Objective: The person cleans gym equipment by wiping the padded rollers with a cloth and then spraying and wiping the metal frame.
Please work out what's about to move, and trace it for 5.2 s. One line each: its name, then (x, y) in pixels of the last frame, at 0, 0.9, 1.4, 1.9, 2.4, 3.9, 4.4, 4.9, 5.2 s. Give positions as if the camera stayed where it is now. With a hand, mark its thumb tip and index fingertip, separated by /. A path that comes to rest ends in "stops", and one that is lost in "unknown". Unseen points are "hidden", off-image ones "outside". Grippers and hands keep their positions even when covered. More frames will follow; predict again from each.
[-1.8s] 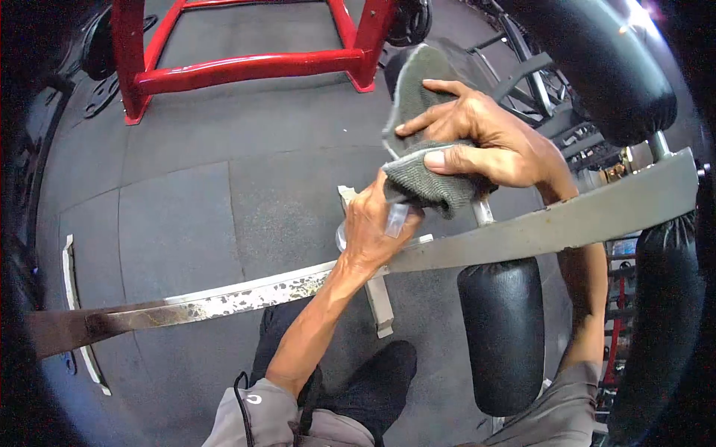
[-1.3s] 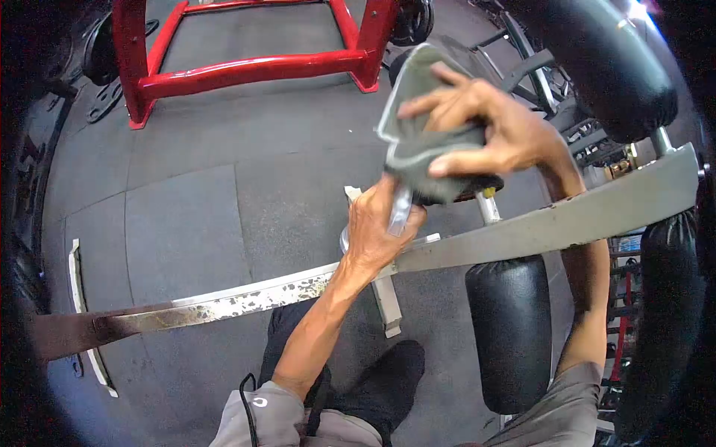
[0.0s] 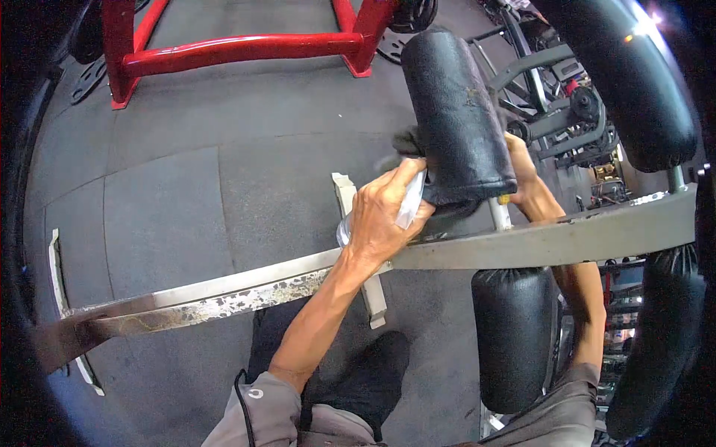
gray-green cleaning cloth: (412, 143) (502, 156) (402, 68) (453, 39) (513, 137) (488, 99) (433, 81) (473, 140) (428, 72)
right hand: (493, 132)/(468, 134) (498, 138)/(486, 121) (428, 84)/(409, 56) (468, 86)/(458, 59) (511, 182)/(493, 167) (504, 122)/(474, 122) (433, 55)/(424, 51) (485, 167)/(477, 85) (421, 44)/(414, 31)

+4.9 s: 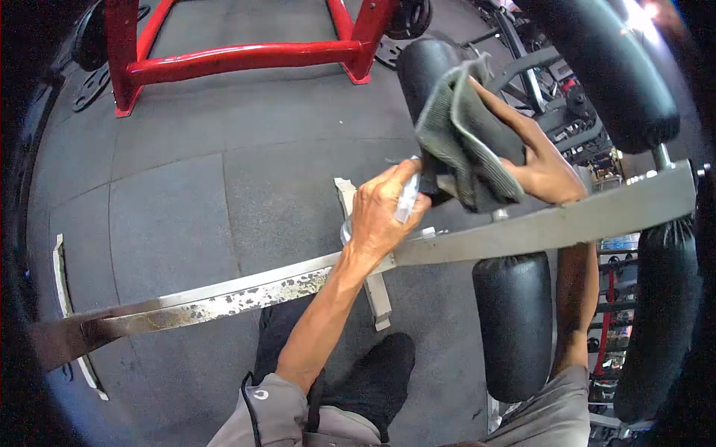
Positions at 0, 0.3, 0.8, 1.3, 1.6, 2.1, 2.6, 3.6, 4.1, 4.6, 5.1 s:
gray-green cleaning cloth: (468, 136) (424, 76) (482, 102) (519, 177) (561, 301) (421, 414) (419, 398) (415, 182) (460, 134) (398, 414) (458, 395)
clear spray bottle: (397, 207) (398, 208) (399, 206) (404, 209) (341, 240) (344, 126) (356, 178) (359, 166) (355, 165) (311, 211) (360, 389)
left hand: (420, 192)/(418, 168) (419, 195)/(420, 169) (419, 193)/(419, 167) (421, 195)/(422, 167) (387, 164)/(369, 127) (441, 51)/(410, 44) (455, 108)/(440, 96) (406, 105)/(408, 75) (411, 103)/(414, 76) (376, 120)/(372, 104) (403, 364)/(403, 326)
right hand: (479, 160)/(469, 86) (416, 50)/(410, 38) (501, 163)/(483, 152) (530, 224)/(523, 214) (581, 326)/(580, 308) (447, 422)/(438, 411) (425, 406)/(417, 400) (471, 100)/(493, 68) (476, 161)/(518, 99) (411, 438)/(410, 423) (478, 406)/(490, 403)

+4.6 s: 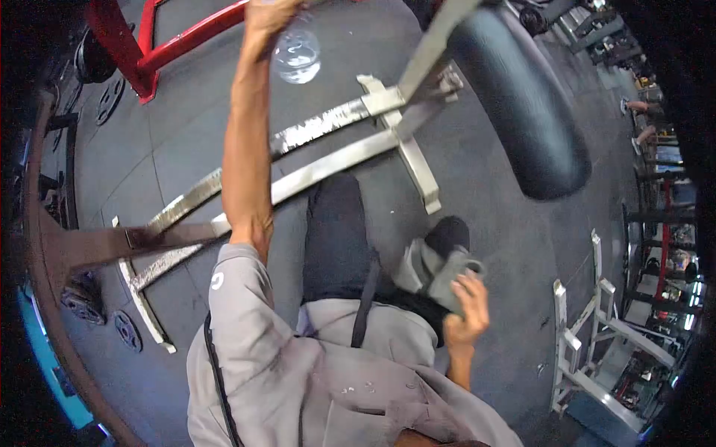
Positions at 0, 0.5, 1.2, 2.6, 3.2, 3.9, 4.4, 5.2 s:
gray-green cleaning cloth: (440, 274) (516, 272) (436, 231) (456, 304) (461, 308) (506, 229) (460, 164) (427, 175)
clear spray bottle: (296, 51) (371, 201) (348, 218) (383, 205) (392, 188) (386, 192) (377, 180) (363, 192)
left hand: outside (392, 137)/(385, 101) (381, 186)/(376, 179) (423, 185)/(407, 183) (419, 159)/(399, 148) (423, 171)/(415, 163) (388, 170)/(380, 166) (467, 278)/(470, 261)
right hand: (458, 309)/(454, 284) (539, 285)/(552, 283) (435, 222)/(441, 219) (393, 311)/(394, 306) (403, 303)/(414, 292) (506, 219)/(511, 201) (473, 163)/(473, 148) (431, 170)/(431, 164)

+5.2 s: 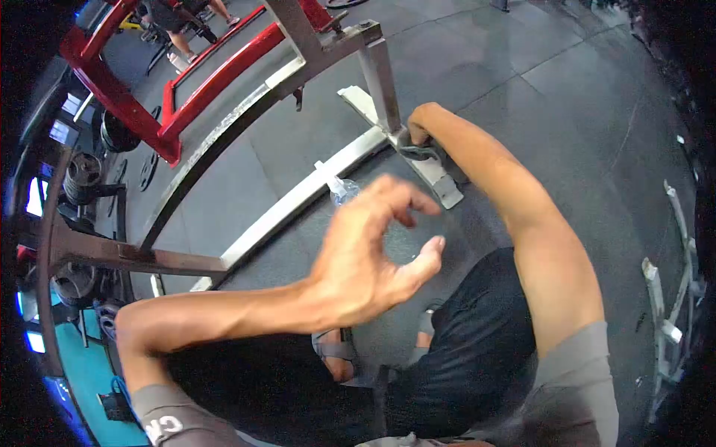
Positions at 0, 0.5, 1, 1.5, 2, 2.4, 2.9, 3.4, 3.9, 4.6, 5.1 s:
gray-green cleaning cloth: (423, 156) (466, 172) (494, 129) (471, 111) (493, 173) (523, 201) (438, 187) (438, 172) (439, 155) (436, 149) (457, 184)
left hand: (434, 248)/(428, 211) (97, 384)/(47, 343) (110, 349)/(83, 323) (122, 295)/(104, 263) (247, 83)/(241, 71) (263, 75)/(260, 78) (258, 82)/(263, 65) (271, 74)/(266, 84) (277, 69)/(262, 92) (272, 69)/(256, 92) (270, 68)/(256, 84)
right hand: (424, 148)/(426, 144) (460, 163)/(465, 158) (479, 124)/(487, 121) (480, 95)/(493, 84) (497, 154)/(522, 160) (537, 179)/(561, 181) (447, 165)/(461, 158) (402, 138)/(414, 124) (394, 139)/(396, 125) (396, 152)/(400, 135) (445, 194)/(459, 192)

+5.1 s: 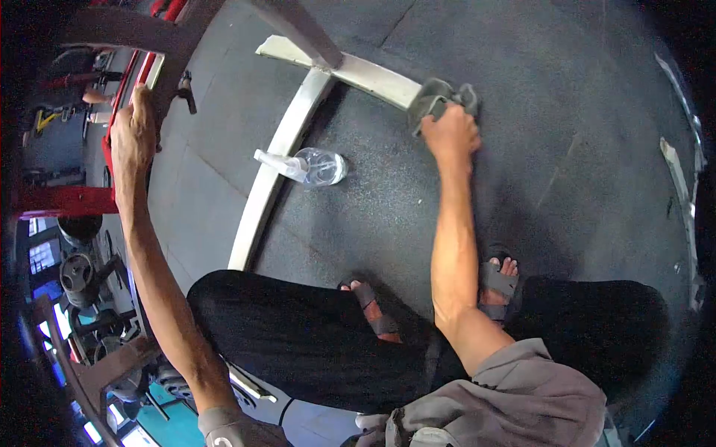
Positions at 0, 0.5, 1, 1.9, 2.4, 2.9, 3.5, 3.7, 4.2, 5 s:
gray-green cleaning cloth: (442, 101) (433, 91) (415, 87) (410, 89) (440, 92) (438, 96) (439, 117) (431, 95) (417, 95) (423, 98)
left hand: (141, 85)/(143, 109) (138, 85)/(146, 119) (141, 83)/(148, 116) (141, 79)/(150, 117) (141, 79)/(152, 122) (145, 82)/(146, 119) (142, 81)/(146, 118) (144, 77)/(149, 111) (145, 79)/(149, 116) (142, 78)/(151, 119)
right hand: (432, 117)/(447, 110) (412, 110)/(429, 93) (349, 85)/(358, 58) (345, 80)/(346, 60) (389, 92)/(402, 70) (382, 94)/(392, 63) (426, 128)/(444, 120) (413, 100)/(431, 90) (351, 81)/(361, 67) (374, 67)/(376, 63)

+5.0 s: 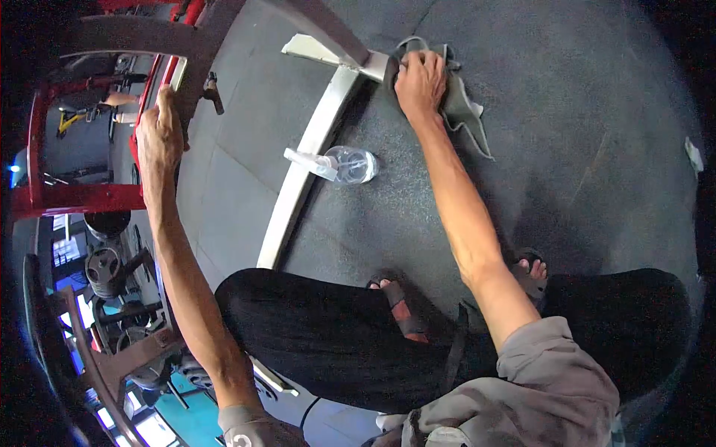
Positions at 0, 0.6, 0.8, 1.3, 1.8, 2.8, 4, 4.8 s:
gray-green cleaning cloth: (453, 95) (462, 115) (445, 117) (449, 152) (466, 109) (324, 23) (341, 58) (332, 10)
right hand: (402, 65)/(404, 60) (479, 120)/(482, 107) (457, 113)/(466, 94) (460, 118)/(473, 102) (405, 92)/(410, 71) (313, 34)/outside (320, 44)/(341, 7) (282, 34)/outside

